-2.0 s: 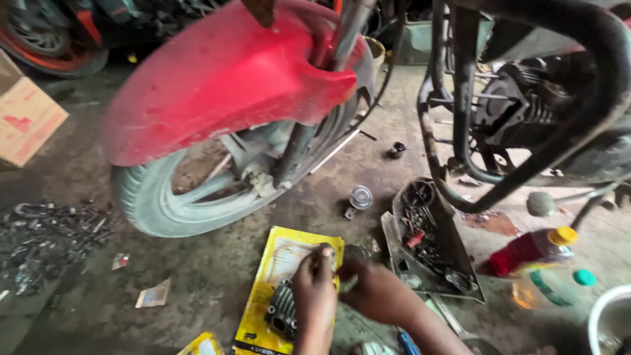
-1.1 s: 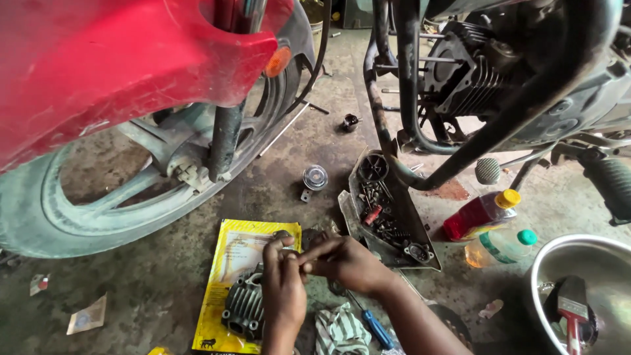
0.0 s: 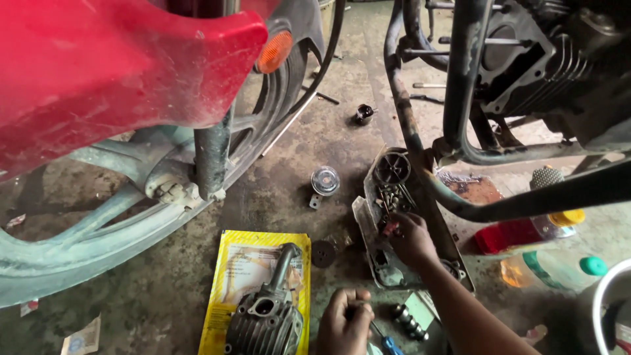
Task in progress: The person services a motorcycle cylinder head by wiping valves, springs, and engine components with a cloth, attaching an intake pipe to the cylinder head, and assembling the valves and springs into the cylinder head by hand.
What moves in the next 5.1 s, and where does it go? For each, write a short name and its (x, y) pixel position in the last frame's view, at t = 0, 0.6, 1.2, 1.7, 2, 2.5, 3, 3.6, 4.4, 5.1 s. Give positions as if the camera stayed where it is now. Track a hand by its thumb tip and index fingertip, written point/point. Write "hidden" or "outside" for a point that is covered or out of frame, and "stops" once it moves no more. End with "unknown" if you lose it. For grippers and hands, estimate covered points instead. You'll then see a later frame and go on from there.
red spark plug cap: (389, 229) (368, 237) (344, 246) stops
right hand: (393, 237)/(390, 223) (348, 264)/(346, 247) (398, 249)/(400, 229) (416, 243)/(415, 236) (399, 228)/(398, 222) (397, 225)/(397, 224) (424, 219)/(421, 220) (391, 248)/(403, 240) (425, 236)/(417, 226) (430, 235)/(432, 237)

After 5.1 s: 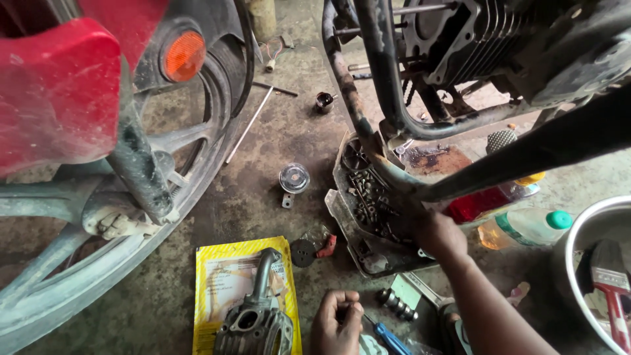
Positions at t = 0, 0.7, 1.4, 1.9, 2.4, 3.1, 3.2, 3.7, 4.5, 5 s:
striped cloth: (372, 346) (372, 346) (372, 346) (372, 346) (372, 346) (372, 346) (372, 346) (372, 346) (372, 346) (351, 335)
coiled valve spring: hidden hidden hidden hidden (331, 297) (349, 305) (351, 306) (347, 305) hidden hidden
left hand: (360, 306)/(357, 300) (361, 307)/(357, 301) (366, 306)/(363, 300) (361, 303)/(358, 298) (345, 303)/(340, 287) (365, 300)/(355, 289) (370, 303)/(360, 294) (365, 302)/(354, 294) (319, 288)/(332, 289) (316, 317)/(315, 322)
right hand: (410, 221)/(413, 221) (375, 236)/(392, 234) (380, 223)/(381, 202) (383, 224)/(379, 218) (390, 230)/(376, 221) (385, 226)/(386, 223) (379, 218)/(385, 217) (377, 204)/(375, 198) (360, 331)/(356, 321) (342, 332)/(319, 324)

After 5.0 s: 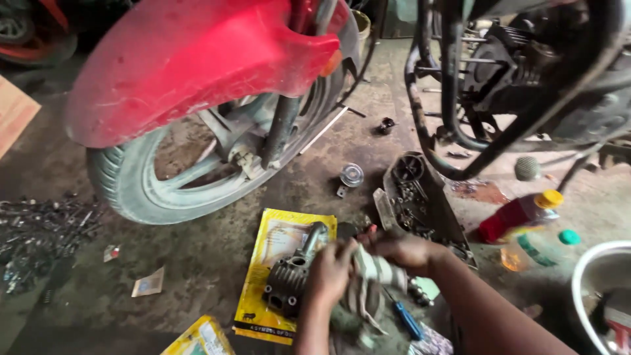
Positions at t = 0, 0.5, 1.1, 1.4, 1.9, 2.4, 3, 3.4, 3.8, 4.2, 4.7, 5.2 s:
striped cloth: (369, 281) (333, 234) (329, 268) (335, 267) (319, 254) (348, 276) (317, 257) (361, 278) (359, 323) stops
coiled valve spring: hidden hidden hidden hidden hidden hidden hidden hidden hidden (317, 253) (303, 260) (289, 268)
small dark valve seal: hidden hidden hidden hidden hidden hidden hidden hidden hidden (347, 218) (353, 225) (358, 232)
left hand: (353, 245)/(348, 254) (334, 235)/(322, 236) (327, 227)/(314, 226) (336, 227)/(317, 230) (324, 232)/(305, 236) (335, 240)/(326, 242) (304, 234)/(308, 243) (366, 257)/(354, 271) (360, 249)/(361, 253) (342, 230)/(339, 220) (307, 233)/(307, 229) (324, 245)/(321, 238)
right hand: (370, 252)/(354, 248) (341, 224)/(328, 226) (330, 243)/(323, 238) (337, 227)/(330, 230) (325, 242)/(319, 243) (344, 241)/(344, 247) (359, 226)/(341, 216) (343, 245)/(337, 244) (366, 224)/(356, 225) (351, 224)/(343, 210) (326, 293)/(323, 264) (367, 339)/(355, 333)

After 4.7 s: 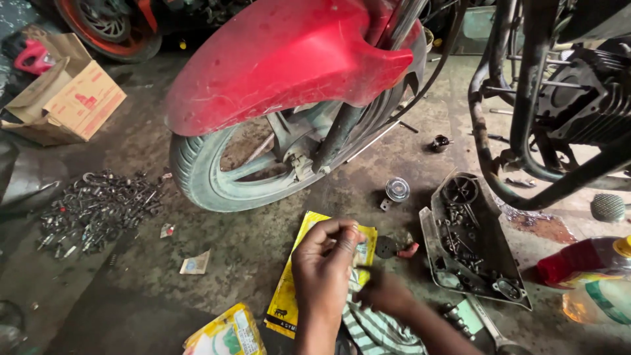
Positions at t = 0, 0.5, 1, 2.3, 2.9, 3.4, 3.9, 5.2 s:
coiled valve spring: (348, 257) (334, 261) hidden hidden hidden hidden hidden (381, 292)
small dark valve seal: (400, 230) (405, 238) (410, 246) (491, 272) hidden hidden hidden hidden
left hand: (353, 232)/(353, 227) (371, 245)/(368, 238) (439, 279)/(420, 261) (497, 346)/(491, 310) outside/(502, 320) unknown
right hand: (358, 296)/(357, 267) (393, 350)/(381, 342) (414, 235)/(404, 226) (501, 281)/(490, 263) (530, 296)/(525, 291) (531, 317)/(538, 316) (486, 298)/(501, 292) (400, 298)/(405, 289)

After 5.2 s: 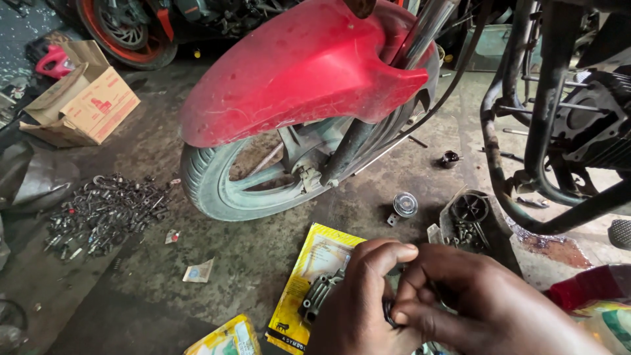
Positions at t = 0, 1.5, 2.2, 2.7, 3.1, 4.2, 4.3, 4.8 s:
coiled valve spring: (390, 314) hidden hidden (377, 301) (379, 309) (344, 308) (343, 306) (346, 320)
left hand: (427, 306)/(400, 250) (390, 255)/(396, 257) (392, 265)/(398, 269) (356, 250)/(381, 247) (358, 248)/(391, 255) (338, 243)/(364, 255) (339, 243)/(363, 259) (340, 272)/(357, 289)
right hand: (410, 320)/(415, 311) (419, 277)/(413, 191) (420, 277)/(407, 260) (405, 288)/(404, 278) (399, 301)/(391, 287) (355, 320)/(343, 306) (351, 317)/(341, 307) (355, 332)/(346, 319)

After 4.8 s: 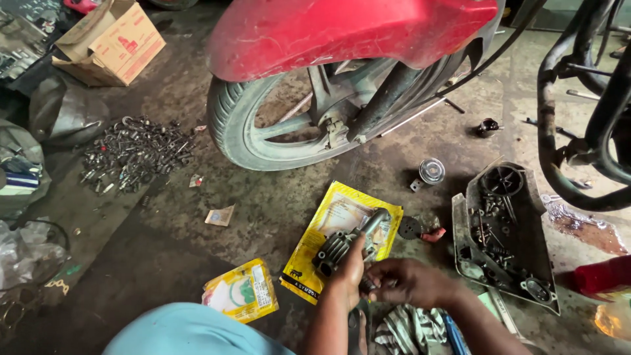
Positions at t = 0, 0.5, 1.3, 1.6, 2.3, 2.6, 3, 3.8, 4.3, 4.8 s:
finned cylinder head with intake pipe: (338, 252) (361, 227) (392, 206) (404, 239) (430, 232) (408, 215) (366, 215) (363, 216) (369, 210) (388, 217)
coiled valve spring: (368, 285) (380, 272) hidden hidden hidden (383, 263) (376, 261) hidden hidden hidden
left hand: (362, 237)/(377, 256) (340, 224)/(330, 224) (338, 244)/(324, 238) (354, 259)/(338, 242) (373, 246)/(362, 248) (379, 238)/(363, 243) (376, 238)/(361, 242) (376, 238)/(359, 242) (371, 233)/(359, 242) (370, 231)/(362, 241)
right hand: (376, 297)/(367, 284) (386, 268)/(380, 274) (398, 232)/(385, 236) (411, 249)/(393, 251) (394, 261)/(392, 257) (390, 276)/(386, 252) (376, 274)/(374, 262) (374, 266)/(374, 262) (371, 259)/(374, 250) (378, 251)/(381, 246)

